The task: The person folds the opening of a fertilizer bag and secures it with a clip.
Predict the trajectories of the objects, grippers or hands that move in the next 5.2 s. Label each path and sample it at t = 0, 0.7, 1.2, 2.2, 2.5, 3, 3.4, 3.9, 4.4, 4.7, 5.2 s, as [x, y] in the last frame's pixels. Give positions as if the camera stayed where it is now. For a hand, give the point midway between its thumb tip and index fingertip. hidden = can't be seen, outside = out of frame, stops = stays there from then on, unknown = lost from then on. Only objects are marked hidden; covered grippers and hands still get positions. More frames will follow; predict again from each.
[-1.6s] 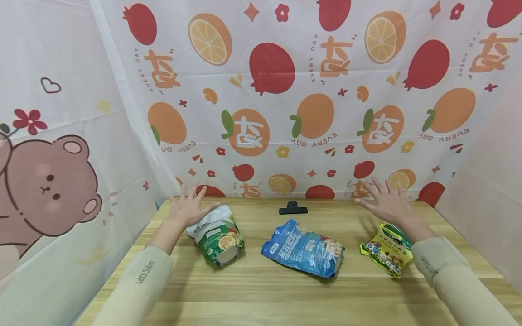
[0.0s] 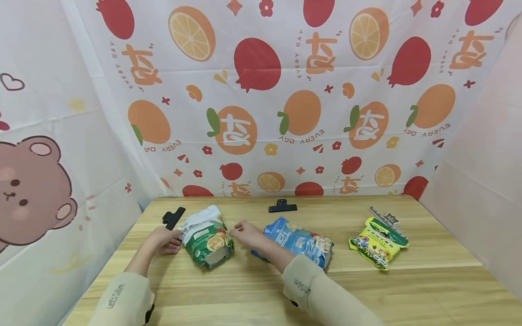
green and white fertilizer bag: [206, 237] [205, 237] [208, 235] [208, 234] [209, 233] [209, 228] [212, 228] [213, 226] [215, 225] [215, 221] [214, 216]
right hand: [216, 231] [208, 240] [207, 245] [208, 245] [208, 245] [209, 244] [210, 241] [212, 237] [211, 238] [211, 235] [213, 229]

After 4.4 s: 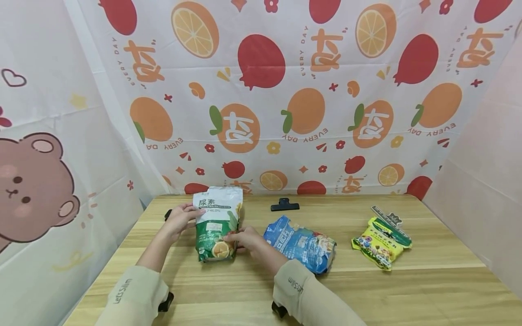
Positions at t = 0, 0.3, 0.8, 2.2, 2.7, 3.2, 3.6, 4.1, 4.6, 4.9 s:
left hand: [186, 206] [185, 204] [183, 201] [184, 205] [184, 207] [184, 206] [183, 203] [186, 197] stops
right hand: [213, 236] [214, 234] [215, 228] [214, 219] [212, 219] [212, 216] [211, 211] [215, 199] stops

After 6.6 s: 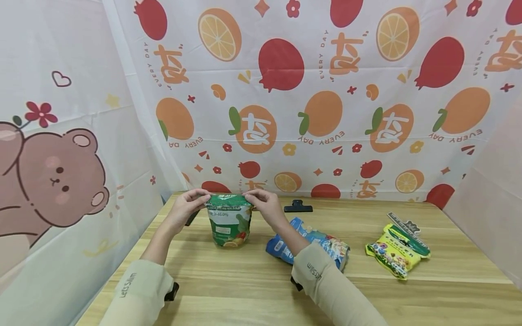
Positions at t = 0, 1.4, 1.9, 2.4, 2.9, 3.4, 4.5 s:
left hand: [194, 196] [206, 200] [206, 201] [201, 200] [199, 198] [209, 200] [213, 202]
right hand: [231, 194] [224, 200] [225, 201] [228, 199] [229, 199] [221, 202] [217, 201]

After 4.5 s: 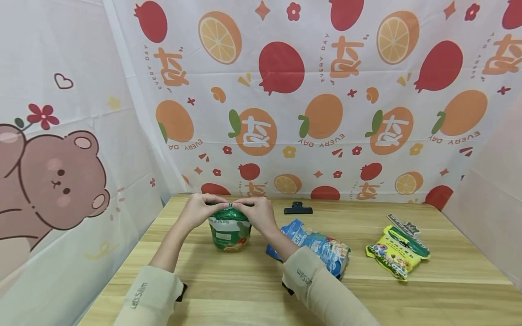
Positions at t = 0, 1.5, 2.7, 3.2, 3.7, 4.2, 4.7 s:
left hand: [214, 205] [197, 206] [204, 205] [199, 206] [187, 196] [170, 208] [170, 218]
right hand: [218, 204] [229, 206] stops

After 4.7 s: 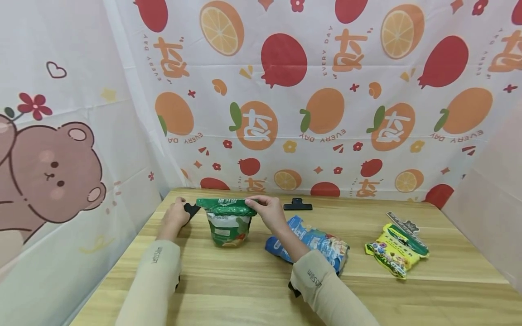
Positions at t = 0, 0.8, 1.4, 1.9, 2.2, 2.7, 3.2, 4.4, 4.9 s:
black bag clip: [190, 211] [190, 206] [196, 175] [215, 179] [223, 184] [226, 193] [227, 195] stops
left hand: [169, 211] [166, 200] [177, 166] [201, 172] [210, 178] [215, 188] [216, 191] [217, 195] [209, 191]

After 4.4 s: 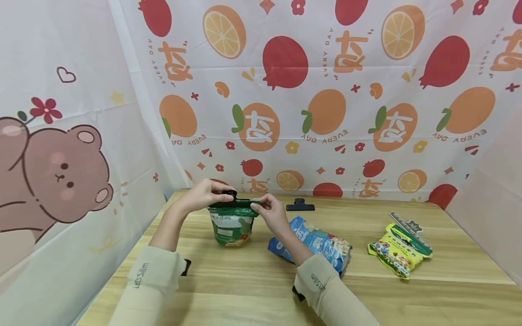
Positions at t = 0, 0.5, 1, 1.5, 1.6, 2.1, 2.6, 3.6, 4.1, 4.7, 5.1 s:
left hand: [220, 196] [212, 192] [201, 214] [200, 220] [200, 219] [199, 219] [196, 246] [271, 256] [275, 254] [276, 237] [274, 232]
right hand: [239, 204] [238, 205] [230, 216] [227, 219] [226, 218] [226, 220] [245, 219] [301, 224] [305, 229] [315, 227] [313, 227]

